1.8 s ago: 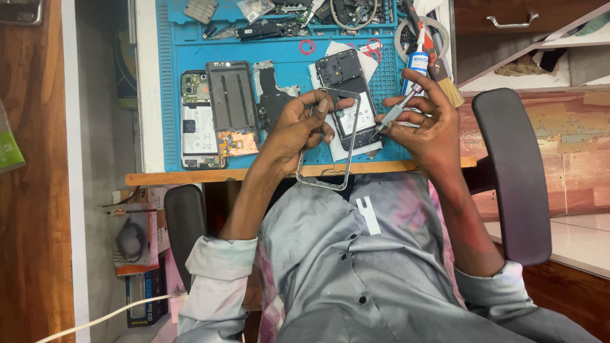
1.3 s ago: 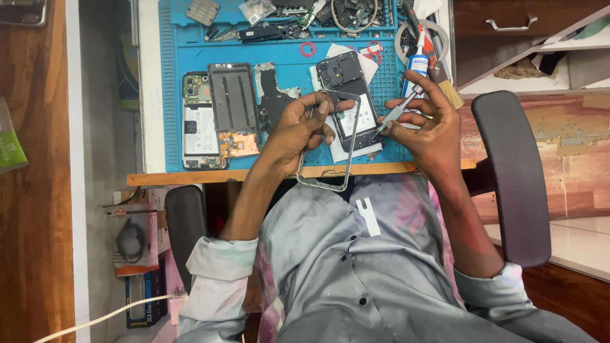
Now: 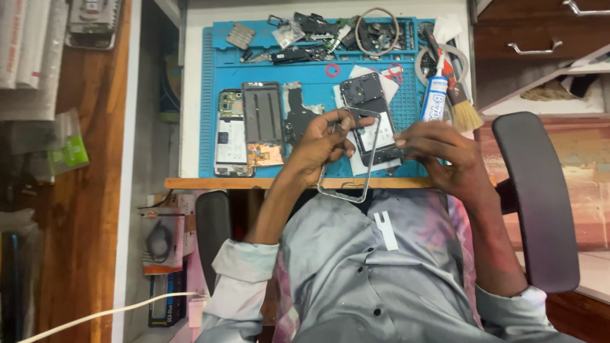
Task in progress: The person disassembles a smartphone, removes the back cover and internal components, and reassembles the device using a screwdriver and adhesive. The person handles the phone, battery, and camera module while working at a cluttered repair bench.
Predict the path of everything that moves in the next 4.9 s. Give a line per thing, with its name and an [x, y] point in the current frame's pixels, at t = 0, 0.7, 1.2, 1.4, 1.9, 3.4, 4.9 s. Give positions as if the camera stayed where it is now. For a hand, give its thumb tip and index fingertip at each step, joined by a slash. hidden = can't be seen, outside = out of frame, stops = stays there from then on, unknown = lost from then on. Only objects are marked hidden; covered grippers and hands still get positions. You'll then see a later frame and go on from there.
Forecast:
small grey screwdriver: [400, 149] [402, 149] [401, 148] [403, 148] [398, 115] [404, 54] [394, 63]
left hand: [350, 118]/[349, 127] [349, 121]/[349, 128] [354, 126]/[355, 129] [358, 131]/[358, 131] [355, 130]/[358, 133] [359, 129]/[367, 124] [357, 131]/[350, 103]
right hand: [412, 154]/[403, 141] [414, 158]/[406, 138] [418, 156]/[402, 140] [412, 151]/[414, 124] [396, 121]/[434, 80] [396, 60]/[428, 11] [380, 64]/[383, 19]

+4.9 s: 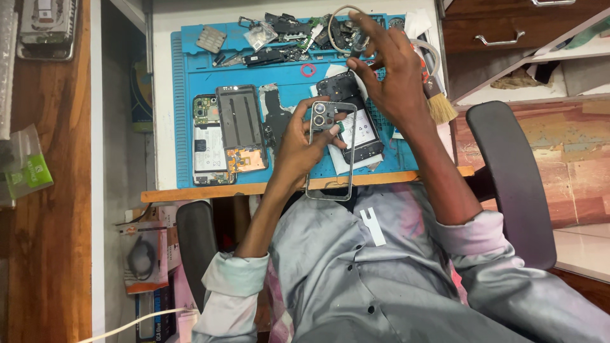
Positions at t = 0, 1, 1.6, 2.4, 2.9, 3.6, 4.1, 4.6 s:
silver phone frame with camera rings: [332, 151] [317, 126] [348, 107] [351, 115] [348, 117] [345, 122] [347, 119] [349, 119]
small grey screwdriver: [367, 59] [373, 74] [378, 80] stops
white foam sleeve: [339, 164] [339, 164] [339, 164] [339, 164] [342, 164] [351, 167] [351, 167] [328, 135]
left hand: [337, 129]/[328, 101] [313, 106]/[313, 100] [336, 101]/[317, 80] [351, 131]/[316, 98] [345, 132]/[317, 96] [344, 157]/[315, 96] [346, 148]/[320, 97] [323, 89]/[320, 85]
right hand: [354, 61]/[353, 16] [372, 87]/[368, 59] [371, 106]/[369, 92] [371, 108]/[372, 93] [368, 113]/[370, 103] [362, 117]/[364, 104] [363, 110]/[363, 101] [370, 113]/[366, 92]

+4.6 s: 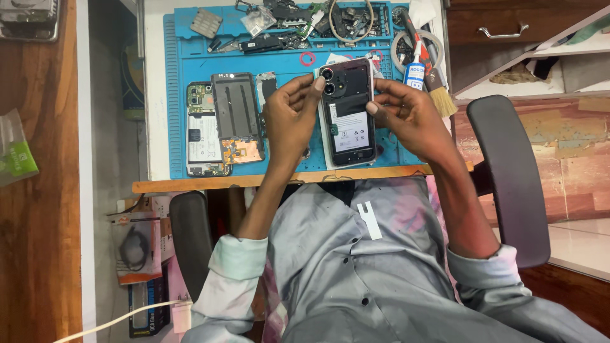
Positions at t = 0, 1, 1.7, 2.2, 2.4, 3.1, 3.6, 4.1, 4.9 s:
white foam sleeve: [326, 129] [328, 137] [331, 151] [331, 151] [330, 151] [331, 150] [331, 140] stops
left hand: [322, 80]/[318, 75] [330, 82]/[333, 78] [344, 94]/[340, 80] [349, 102]/[329, 62] [350, 101]/[334, 64] [351, 100]/[337, 66] [336, 94]/[331, 83] [335, 110]/[329, 88] [334, 123]/[327, 94]
right hand: [370, 106]/[366, 84] [378, 74]/[365, 77] [361, 74]/[355, 81] [357, 92]/[355, 82] [356, 92]/[355, 84] [357, 91]/[355, 82] [384, 69]/[367, 89] [379, 90]/[363, 87] [369, 107]/[357, 96]

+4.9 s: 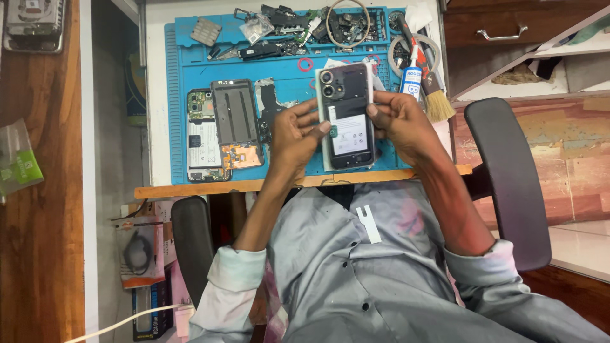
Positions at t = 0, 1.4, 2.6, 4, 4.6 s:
silver phone frame with camera rings: [347, 116] [313, 92] [307, 113] [303, 135] [313, 137]
opened black smartphone with white battery: [347, 116] [313, 92] [307, 113] [303, 135] [313, 139]
white foam sleeve: [324, 138] [316, 143] [323, 92] [305, 152] [315, 147]
left hand: [330, 125]/[323, 97] [303, 117]/[298, 95] [306, 129]/[301, 107] [297, 146]/[293, 123] [307, 145]/[295, 131]
right hand: [364, 108]/[352, 97] [363, 124]/[347, 121] [351, 140]/[353, 118] [386, 145]/[363, 130] [371, 134]/[377, 113]

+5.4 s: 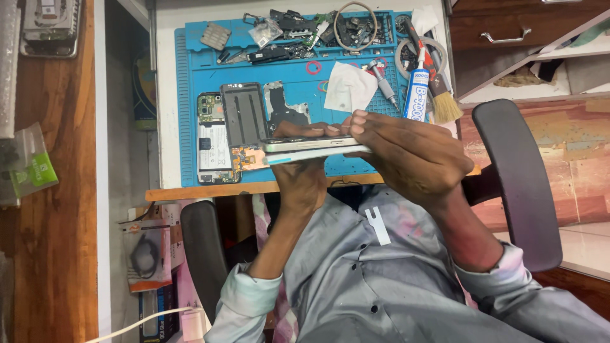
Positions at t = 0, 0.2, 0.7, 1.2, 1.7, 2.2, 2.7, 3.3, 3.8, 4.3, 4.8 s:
silver phone frame with camera rings: [319, 144] [319, 138] [314, 139] [311, 144] [322, 142] [369, 157] [357, 135] [326, 142] [320, 165] [327, 183] [318, 191]
opened black smartphone with white battery: [319, 145] [319, 139] [314, 140] [311, 145] [322, 142] [369, 157] [357, 142] [326, 144] [320, 165] [327, 183] [318, 191]
white foam sleeve: [319, 154] [319, 148] [314, 150] [316, 155] [317, 157] [373, 178] [338, 152] [320, 154] [315, 180] [328, 217] [322, 241]
left hand: [326, 149]/[312, 138] [323, 150]/[306, 139] [317, 149]/[301, 138] [314, 154]/[295, 138] [315, 152]/[315, 113] [363, 158]/[337, 118] [357, 166]/[346, 141] [351, 161]/[336, 142] [350, 166]/[333, 152] [363, 180]/[316, 167] [363, 197]/[311, 176]
right hand: [351, 140]/[359, 126] [349, 145]/[360, 117] [354, 140]/[366, 112] [364, 143]/[379, 114] [367, 151]/[378, 128] [390, 157]/[408, 138] [369, 169]/[398, 121] [350, 157]/[364, 114] [358, 153]/[353, 129] [345, 178]/[344, 140] [363, 170]/[356, 160]

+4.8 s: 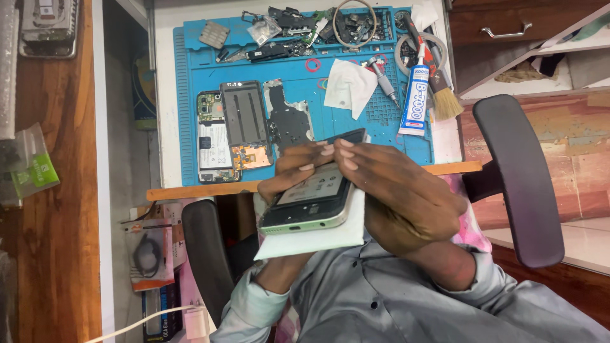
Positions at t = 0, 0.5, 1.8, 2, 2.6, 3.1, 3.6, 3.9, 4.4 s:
silver phone frame with camera rings: [315, 189] [337, 192] [341, 161] [344, 161] [336, 167] [326, 154] [350, 125] [360, 96] [341, 121]
opened black smartphone with white battery: [315, 189] [337, 192] [341, 161] [344, 161] [336, 167] [326, 154] [350, 125] [360, 96] [341, 121]
white foam sleeve: [319, 238] [387, 256] [337, 175] [338, 176] [332, 180] [328, 169] [359, 143] [377, 72] [347, 115]
left hand: [360, 195]/[308, 174] [335, 180]/[318, 182] [345, 173]/[335, 193] [346, 173]/[334, 193] [339, 174]/[327, 200] [328, 161]/[318, 171] [338, 148]/[346, 131] [353, 141]/[318, 88] [359, 159]/[312, 89]
right hand: [360, 167]/[352, 158] [366, 170]/[369, 148] [375, 177]/[386, 175] [375, 181]/[389, 178] [381, 186]/[393, 183] [388, 182]/[366, 155] [403, 166]/[402, 126] [390, 162]/[416, 117] [365, 188]/[381, 143]

